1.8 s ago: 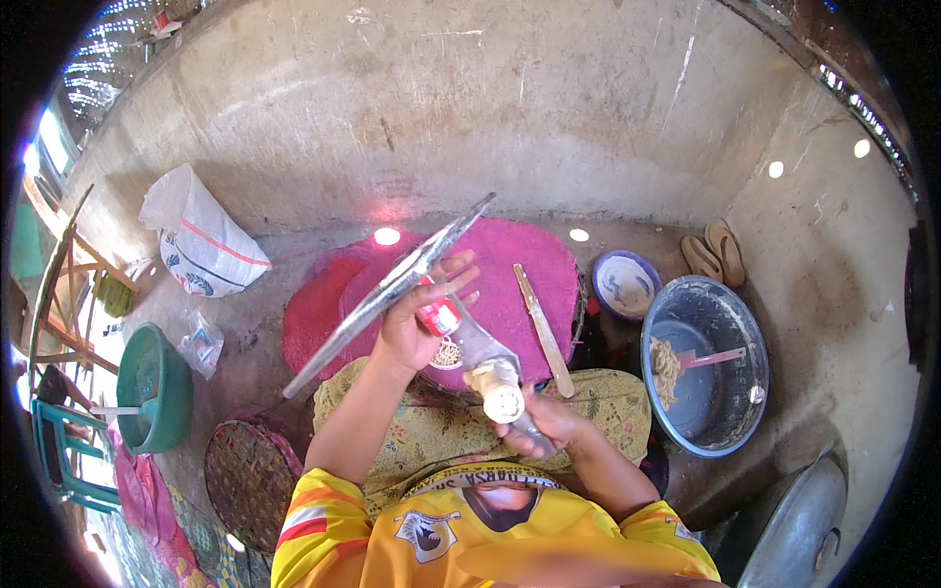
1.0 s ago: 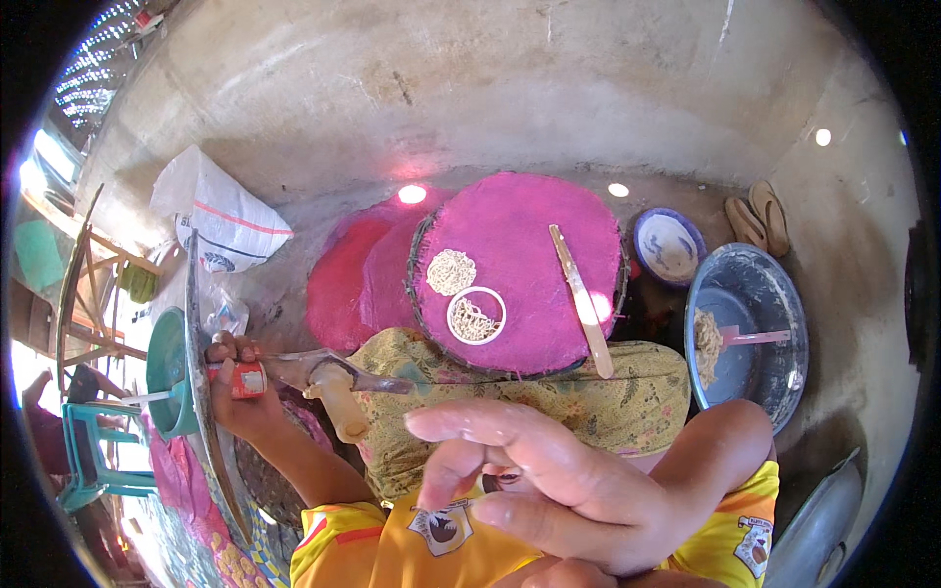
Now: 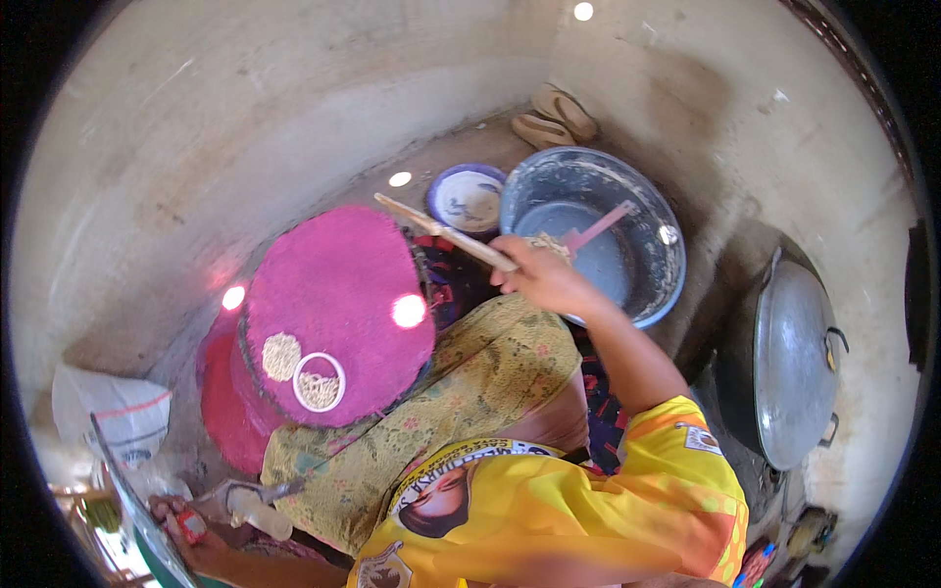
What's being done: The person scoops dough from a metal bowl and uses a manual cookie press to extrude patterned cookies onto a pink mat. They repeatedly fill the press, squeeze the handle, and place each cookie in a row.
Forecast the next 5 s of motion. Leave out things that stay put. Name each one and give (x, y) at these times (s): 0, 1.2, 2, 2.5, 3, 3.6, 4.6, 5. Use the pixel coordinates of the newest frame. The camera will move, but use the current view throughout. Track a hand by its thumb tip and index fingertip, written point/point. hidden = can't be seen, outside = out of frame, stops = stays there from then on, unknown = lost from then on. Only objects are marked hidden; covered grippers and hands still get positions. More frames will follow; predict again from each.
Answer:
metal press body with red barrel: (159, 526) (138, 470) (139, 470) (144, 477) (221, 392) (293, 338) (240, 329) (184, 322)
wooden-handled white press plunger: (250, 506) (240, 485) (244, 484) (243, 479) (281, 467) (226, 425) (290, 420) (263, 407)
flat wooden spatula: (453, 237) (594, 285) (596, 277) (595, 262) (573, 243) (316, 309) (313, 258) (399, 300)
left hand: (167, 516)/(157, 498) (159, 455)/(159, 435) (154, 454)/(158, 432) (149, 466)/(153, 439) (192, 366)/(230, 339) (247, 314)/(260, 311) (204, 301)/(234, 280) (229, 332)/(187, 289)
right hand: (503, 275)/(494, 249) (576, 289)/(589, 289) (582, 277)/(590, 276) (602, 269)/(608, 267) (597, 267)/(590, 245) (366, 282)/(358, 265) (362, 238)/(367, 228) (435, 276)/(438, 285)

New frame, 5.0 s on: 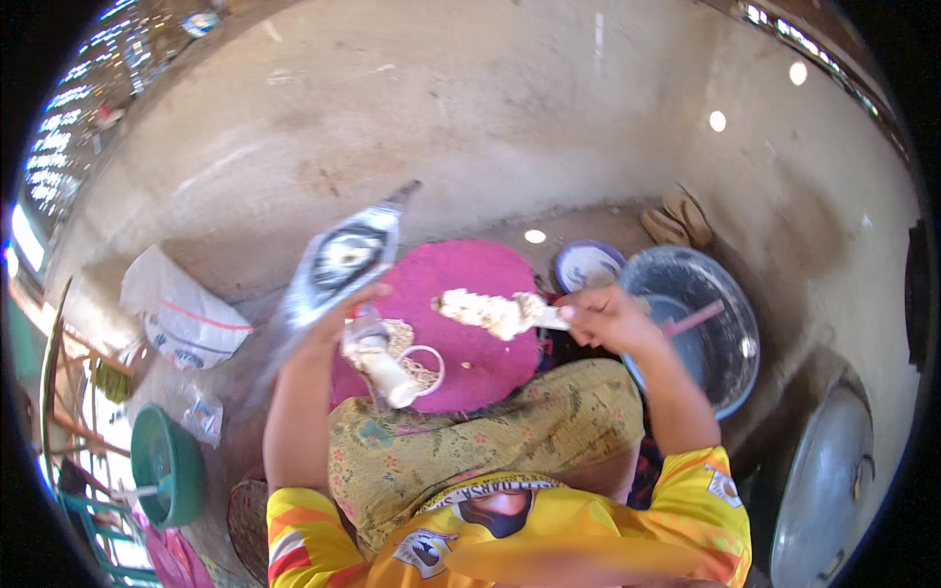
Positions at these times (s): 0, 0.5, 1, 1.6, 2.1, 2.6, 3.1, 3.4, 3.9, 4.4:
metal press body with red barrel: (343, 265) (354, 279) (417, 311) (421, 341) (483, 339) (451, 342) (433, 343) (443, 340) (448, 352) (442, 351)
wooden-handled white press plunger: (378, 360) (447, 389) (515, 419) (501, 357) (493, 382) (493, 330) (454, 317) (464, 314) (468, 330) (458, 326)
flat wooden spatula: (538, 315) (676, 353) (684, 358) stops
left hand: (381, 290)/(355, 242) (348, 341)/(360, 327) (425, 315)/(453, 316) (421, 360)/(411, 346) (467, 365)/(460, 341) (457, 368)/(539, 389) (443, 357)/(489, 363) (454, 355)/(494, 365) (463, 372)/(503, 384) (462, 375)/(485, 398)
right hand: (563, 311)/(560, 321) (673, 348)/(678, 352) (521, 366)/(485, 370) (502, 307)/(509, 269) (474, 334)/(461, 252) (451, 245)/(430, 252) (398, 244)/(420, 272) (404, 241)/(432, 269) (400, 267)/(432, 262) (428, 245)/(424, 286)

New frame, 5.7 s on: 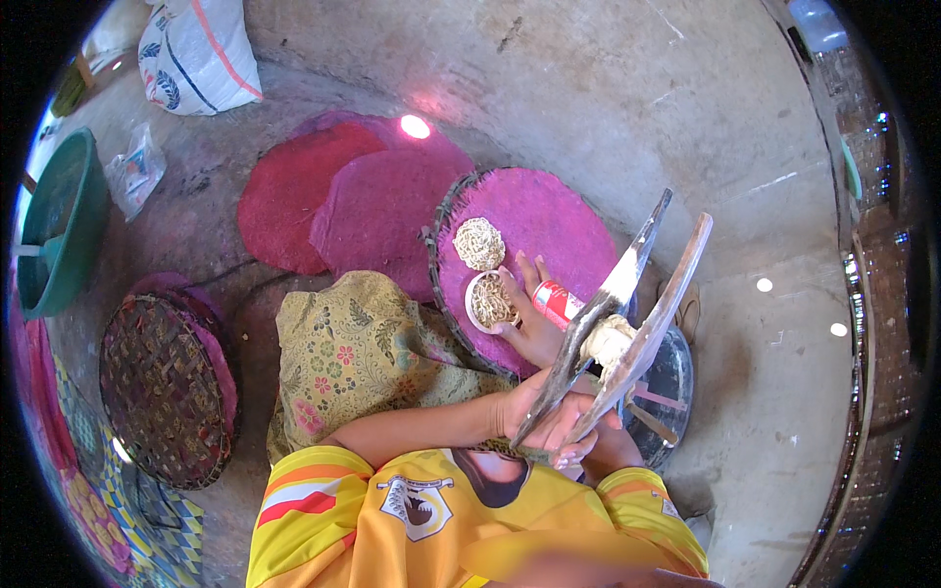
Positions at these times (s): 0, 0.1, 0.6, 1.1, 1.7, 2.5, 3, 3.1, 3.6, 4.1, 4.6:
metal press body with red barrel: (588, 320) (592, 323) (604, 346) (605, 355) (611, 367) (607, 366) (576, 339) (576, 335) (556, 323) (572, 340) (581, 342)
wooden-handled white press plunger: (632, 347) (635, 351) (641, 376) (641, 386) (645, 396) (640, 393) (609, 332) (608, 330) (586, 316) (599, 337) (606, 341)
white ring mold: (493, 301) (493, 301) (493, 301) (493, 301) (496, 300) (535, 332) stops
left hand: (577, 359)/(621, 429) (578, 360)/(618, 431) (584, 370)/(620, 444) (585, 379)/(619, 450) (584, 378)/(619, 456) (589, 386)/(627, 448) (597, 378)/(618, 396) (600, 374)/(614, 392) (577, 352)/(592, 380) (591, 375)/(596, 401) (594, 392)/(591, 418)
right hand: (488, 331)/(501, 276) (488, 332)/(500, 278) (498, 371)/(520, 313) unknown

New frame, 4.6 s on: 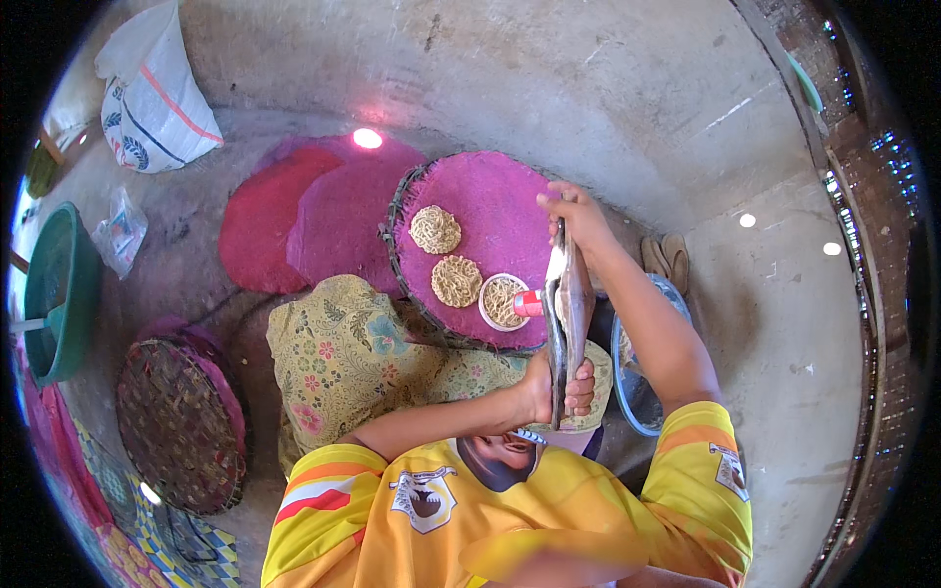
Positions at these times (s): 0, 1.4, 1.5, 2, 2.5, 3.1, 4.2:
metal press body with red barrel: (551, 303) (288, 216) (289, 218) (296, 215) (294, 218) (348, 210) (658, 378)
wooden-handled white press plunger: (576, 297) (291, 182) (293, 181) (300, 179) (299, 181) (366, 174) (664, 393)
white ring mold: (506, 301) (506, 301) (506, 301) (506, 301) (510, 301) (553, 287) (452, 297)
left hand: (574, 349)/(575, 376) (324, 203)/(322, 237) (326, 204)/(324, 238) (331, 205)/(330, 239) (333, 207)/(332, 240) (377, 226)/(394, 272) (409, 283)/(377, 273)
right hand: (544, 198)/(546, 191) (492, 365)/(500, 316) (497, 353)/(506, 305) (508, 354)/(523, 315) (500, 330)/(541, 261) (545, 314)/(578, 254) (696, 375)/(694, 361)

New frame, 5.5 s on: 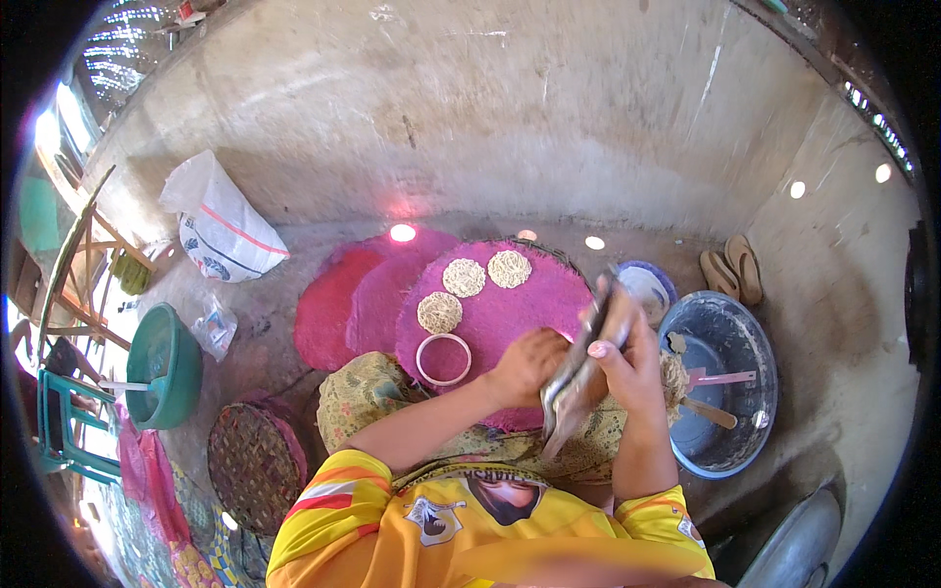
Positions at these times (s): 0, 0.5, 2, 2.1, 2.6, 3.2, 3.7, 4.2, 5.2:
metal press body with red barrel: (573, 367) (511, 345) (591, 302) (609, 324) (589, 356) (573, 311) (493, 300) (428, 263) (431, 259)
wooden-handled white press plunger: (597, 375) (520, 308) (644, 382) (652, 391) (620, 413) (510, 378) (385, 331) (388, 335) (409, 350)
flat wooden spatula: (709, 412) (709, 412) (707, 406) (696, 419) (695, 436) (734, 380) (609, 312) (559, 273) (531, 306)
left hand: (561, 381)/(566, 349) (518, 296)/(527, 290) (625, 335)/(626, 311) (643, 361)/(645, 337) (624, 388)/(627, 365) (600, 274)/(611, 273) (499, 306)/(489, 266) (423, 236)/(437, 222) (442, 229)/(455, 226)
right hand: (593, 344)/(601, 303) (548, 366)/(580, 323) (691, 391)/(692, 392) (687, 408)/(687, 411) (671, 420)/(679, 426) (733, 396)/(740, 382) (601, 313)/(600, 301) (586, 294)/(585, 273) (567, 329)/(547, 300)

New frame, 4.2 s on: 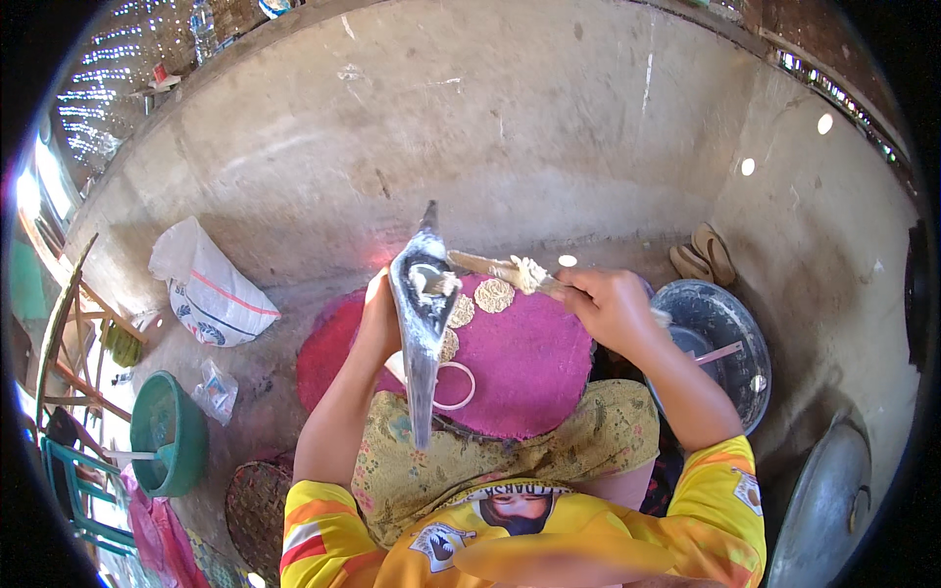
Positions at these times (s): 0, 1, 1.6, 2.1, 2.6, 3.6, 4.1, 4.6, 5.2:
metal press body with red barrel: (423, 297) (426, 293) (425, 281) (436, 284) (468, 317) (487, 305) (467, 347) (499, 370) (510, 358)
wooden-handled white press plunger: (397, 367) (417, 379) (408, 356) (407, 360) (393, 365) (542, 415) (559, 365) (517, 402) (554, 361)
flat wooden spatula: (541, 282) (521, 317) (498, 327) (524, 337) (556, 330) (682, 382) (682, 382) (682, 382) hidden
left hand: (417, 273)/(426, 260) (431, 265)/(442, 261) (425, 260)/(434, 255) (444, 284)/(430, 260) (465, 316)/(456, 296) (489, 340)/(521, 332) (485, 371)/(471, 334) (486, 394)/(487, 382) (503, 388)/(582, 402)
right hand: (567, 297)/(563, 281) (557, 332)/(535, 310) (524, 352)/(512, 325) (547, 343)/(536, 340) (560, 342)/(547, 324) (576, 362)/(560, 356) (570, 312)/(559, 292) (514, 391)/(547, 326) (521, 263)/(489, 243)

